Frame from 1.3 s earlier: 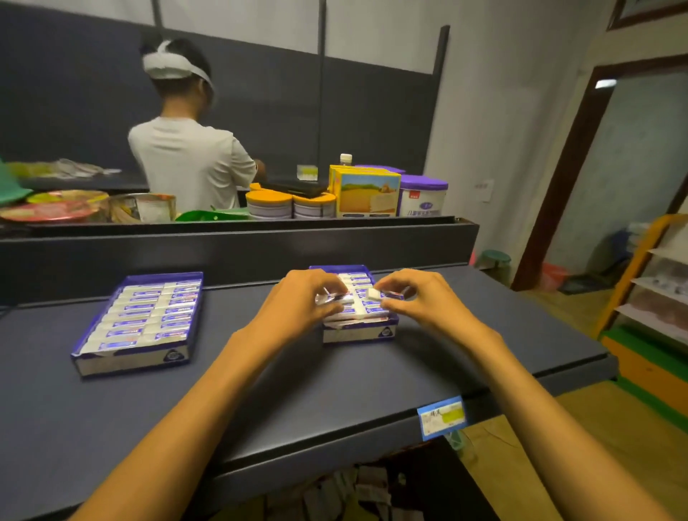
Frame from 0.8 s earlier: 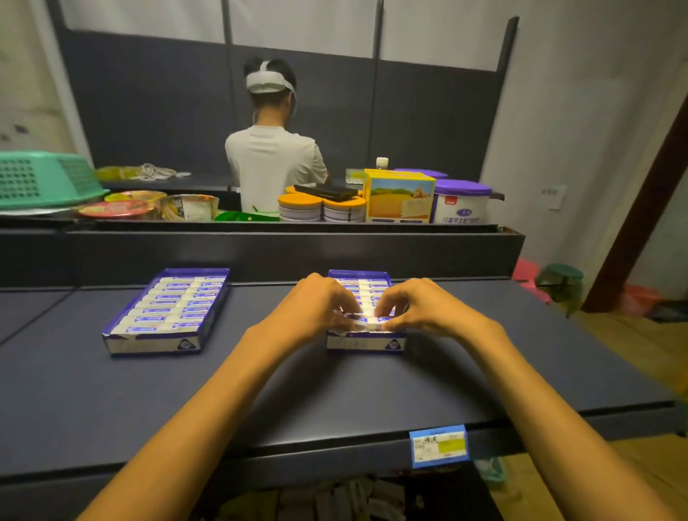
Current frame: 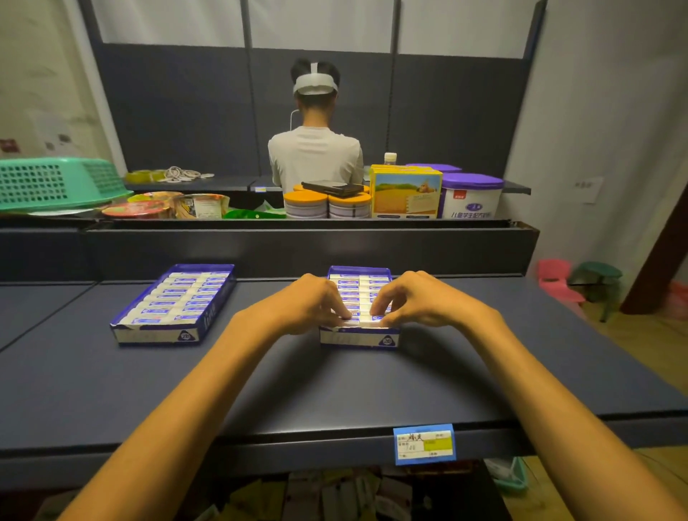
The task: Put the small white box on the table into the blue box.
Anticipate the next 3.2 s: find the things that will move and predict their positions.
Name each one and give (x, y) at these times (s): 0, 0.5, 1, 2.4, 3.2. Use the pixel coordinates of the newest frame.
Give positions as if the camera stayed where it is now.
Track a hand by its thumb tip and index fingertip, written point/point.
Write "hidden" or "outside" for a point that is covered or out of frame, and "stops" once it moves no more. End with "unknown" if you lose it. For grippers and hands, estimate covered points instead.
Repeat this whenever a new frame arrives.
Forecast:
blue box of white packs: (360, 308) (360, 308) (360, 308) (344, 304) (319, 300)
blue box of white packs: (176, 304) (176, 304) (176, 304) (183, 298) (257, 301)
left hand: (341, 322)/(352, 309) (340, 322)/(353, 311) (345, 321)/(355, 310) (205, 329)/(204, 300) (271, 330)/(265, 293)
right hand: (379, 321)/(370, 309) (378, 323)/(372, 311) (381, 320)/(374, 307) (330, 334)/(344, 301) (306, 330)/(318, 296)

